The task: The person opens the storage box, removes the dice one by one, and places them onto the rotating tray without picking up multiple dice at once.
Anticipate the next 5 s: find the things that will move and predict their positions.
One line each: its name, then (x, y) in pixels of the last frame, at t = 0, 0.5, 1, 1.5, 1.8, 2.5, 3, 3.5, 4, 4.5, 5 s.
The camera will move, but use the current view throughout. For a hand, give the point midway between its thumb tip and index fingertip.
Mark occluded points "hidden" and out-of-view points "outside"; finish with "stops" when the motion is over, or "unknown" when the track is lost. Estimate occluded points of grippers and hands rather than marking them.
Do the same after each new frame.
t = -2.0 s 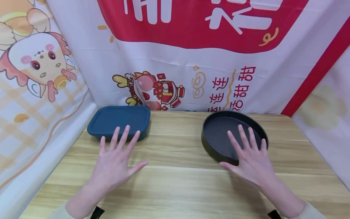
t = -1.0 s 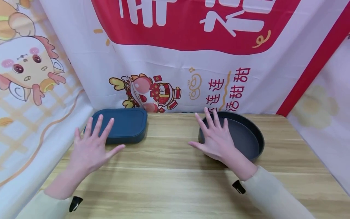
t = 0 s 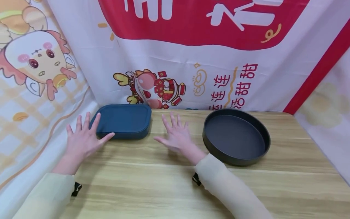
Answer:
dark blue storage box: (122, 136) (122, 136) (122, 136) (123, 135) (124, 134) (125, 135) (134, 138) (146, 143) (156, 151) (164, 157) (166, 160)
dark blue box lid: (122, 119) (122, 119) (122, 119) (123, 117) (124, 117) (125, 118) (134, 121) (146, 125) (156, 131) (164, 137) (166, 139)
left hand: (104, 123) (101, 118) (103, 118) (104, 119) (103, 119) (102, 122) (111, 124) (122, 130) (131, 136) (136, 142) (138, 144)

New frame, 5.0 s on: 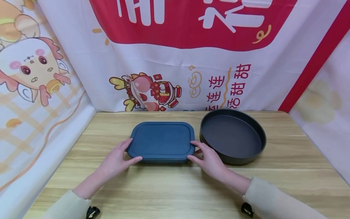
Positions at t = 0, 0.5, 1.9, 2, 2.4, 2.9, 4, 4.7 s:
left hand: (135, 147) (137, 147) (165, 158) (165, 159) (165, 159) (166, 158) (165, 156) (163, 148)

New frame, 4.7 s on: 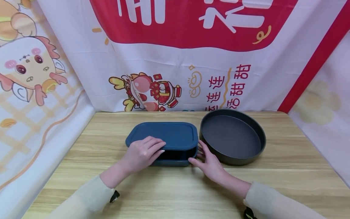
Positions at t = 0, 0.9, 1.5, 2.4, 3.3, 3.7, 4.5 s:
dark blue storage box: (166, 157) (164, 148) stops
dark blue box lid: (162, 135) (148, 128) (127, 122) (104, 133) (105, 147) (104, 153) (106, 157)
left hand: (163, 148) (147, 133) (122, 119) (96, 115) (95, 126) (96, 136) (99, 139)

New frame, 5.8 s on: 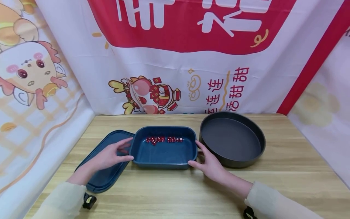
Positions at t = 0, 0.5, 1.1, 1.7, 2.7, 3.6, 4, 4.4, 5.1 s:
small red die: (181, 140) (181, 140) (181, 140) (181, 140) (181, 140) (181, 143) (180, 143) (183, 137) (214, 129)
right hand: (190, 150) (189, 150) (184, 138) (174, 139) (177, 140) (177, 143) (176, 143) (180, 139) (212, 130)

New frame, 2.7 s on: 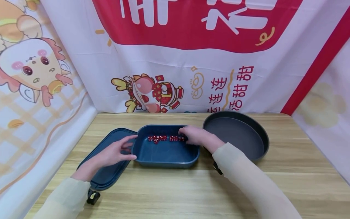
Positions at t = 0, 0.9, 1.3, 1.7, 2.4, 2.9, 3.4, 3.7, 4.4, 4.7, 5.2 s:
small red die: (183, 139) (183, 141) (182, 141) (186, 136) (217, 128) (232, 134) (235, 139) stops
right hand: (179, 139) (179, 142) (178, 142) (182, 137) (214, 129) (230, 135) (232, 139) (232, 140) (224, 132) (210, 131) (187, 133)

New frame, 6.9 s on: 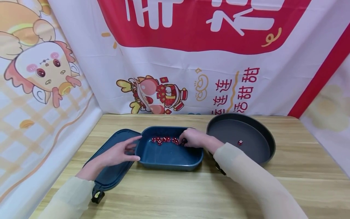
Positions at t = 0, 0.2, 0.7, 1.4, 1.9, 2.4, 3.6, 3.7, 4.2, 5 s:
small red die: (182, 142) (183, 144) (183, 144) (195, 139) (212, 133) (226, 134) (230, 142) (230, 142) (230, 142) hidden
right hand: (179, 144) (179, 145) (179, 145) (190, 140) (209, 134) (223, 134) (226, 137) (223, 135) (204, 132) (178, 138)

